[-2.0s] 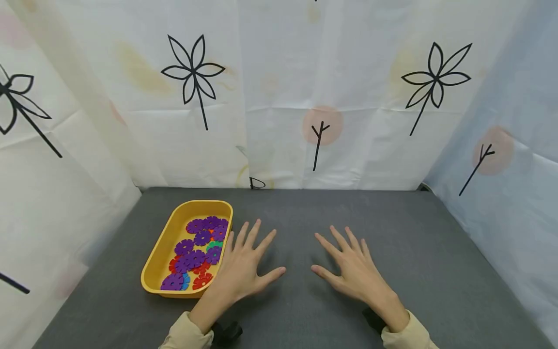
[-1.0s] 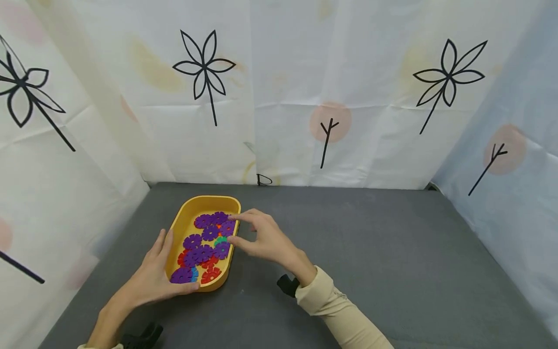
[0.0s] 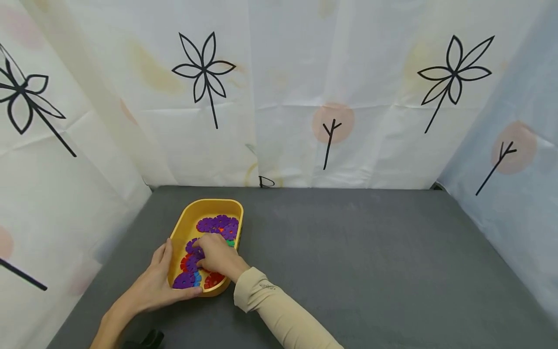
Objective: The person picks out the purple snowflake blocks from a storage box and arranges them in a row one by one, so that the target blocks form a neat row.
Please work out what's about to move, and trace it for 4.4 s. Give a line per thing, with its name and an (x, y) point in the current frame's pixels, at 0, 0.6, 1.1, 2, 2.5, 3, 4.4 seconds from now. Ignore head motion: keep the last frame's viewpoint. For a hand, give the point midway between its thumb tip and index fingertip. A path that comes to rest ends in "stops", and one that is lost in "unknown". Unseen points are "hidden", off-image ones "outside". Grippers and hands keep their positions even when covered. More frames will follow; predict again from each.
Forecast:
purple snowflake block: (200, 254) (197, 259) (195, 259) (245, 217) (266, 235) (267, 240) (267, 242)
right hand: (191, 257) (193, 264) (189, 266) (238, 218) (261, 236) (262, 242) (174, 259)

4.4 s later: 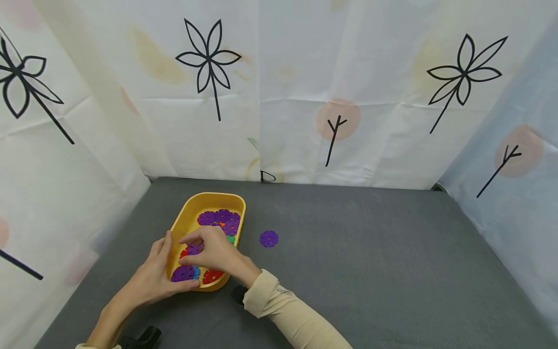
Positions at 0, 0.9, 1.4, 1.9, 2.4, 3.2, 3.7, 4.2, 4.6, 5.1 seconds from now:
purple snowflake block: (183, 274) (183, 274) (183, 274) (182, 272) (183, 259) (216, 230) (260, 215) (293, 221) (297, 228) (289, 235)
right hand: (175, 253) (175, 279) (175, 278) (174, 279) (175, 261) (210, 229) (256, 215) (289, 222) (294, 228) (287, 237)

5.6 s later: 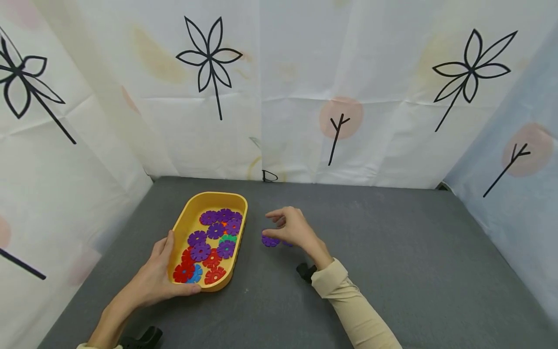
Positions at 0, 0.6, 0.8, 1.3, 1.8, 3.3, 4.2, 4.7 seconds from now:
right hand: (262, 227) (194, 237) (187, 240) (193, 248) (192, 252) (189, 254) (188, 252) (185, 248)

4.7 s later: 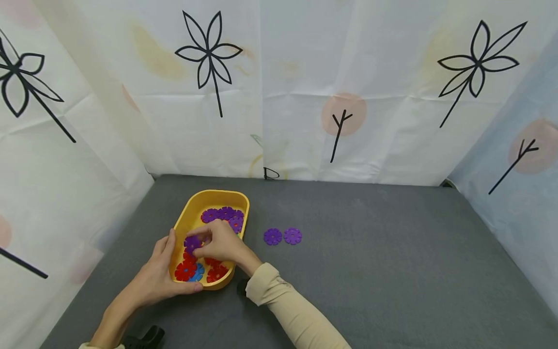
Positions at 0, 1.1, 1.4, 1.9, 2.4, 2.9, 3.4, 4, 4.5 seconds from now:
purple snowflake block: (193, 244) (269, 221) (294, 228) (307, 233) stops
right hand: (186, 247) (266, 221) (292, 227) (306, 233) (307, 237) (302, 233) (250, 226) (203, 246) (217, 250)

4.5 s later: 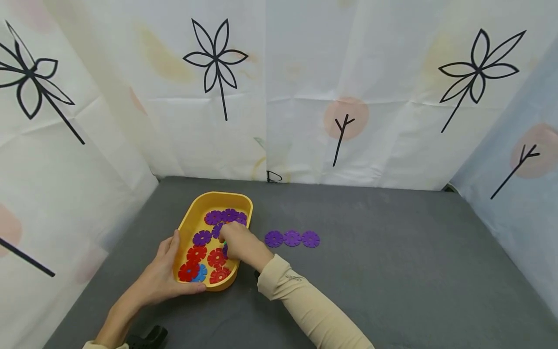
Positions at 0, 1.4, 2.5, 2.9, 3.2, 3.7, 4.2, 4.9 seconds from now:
purple snowflake block: (226, 250) (206, 256) (206, 250) (208, 249) (207, 248) (206, 242) (233, 247) (330, 231)
right hand: (220, 251) (199, 261) (197, 256) (198, 255) (196, 253) (195, 247) (224, 250) (321, 232)

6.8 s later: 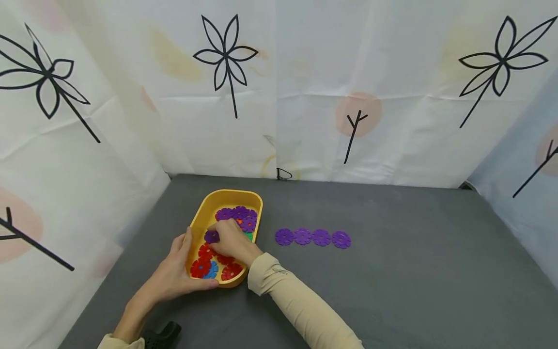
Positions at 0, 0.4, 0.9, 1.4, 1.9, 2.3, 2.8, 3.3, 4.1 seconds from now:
purple snowflake block: (212, 237) (211, 239) (210, 240) (202, 246) (222, 230) (274, 231) (317, 232) (352, 230) (360, 241)
right hand: (203, 240) (207, 241) (207, 242) (196, 245) (217, 232) (270, 232) (316, 232) (351, 229) (360, 243)

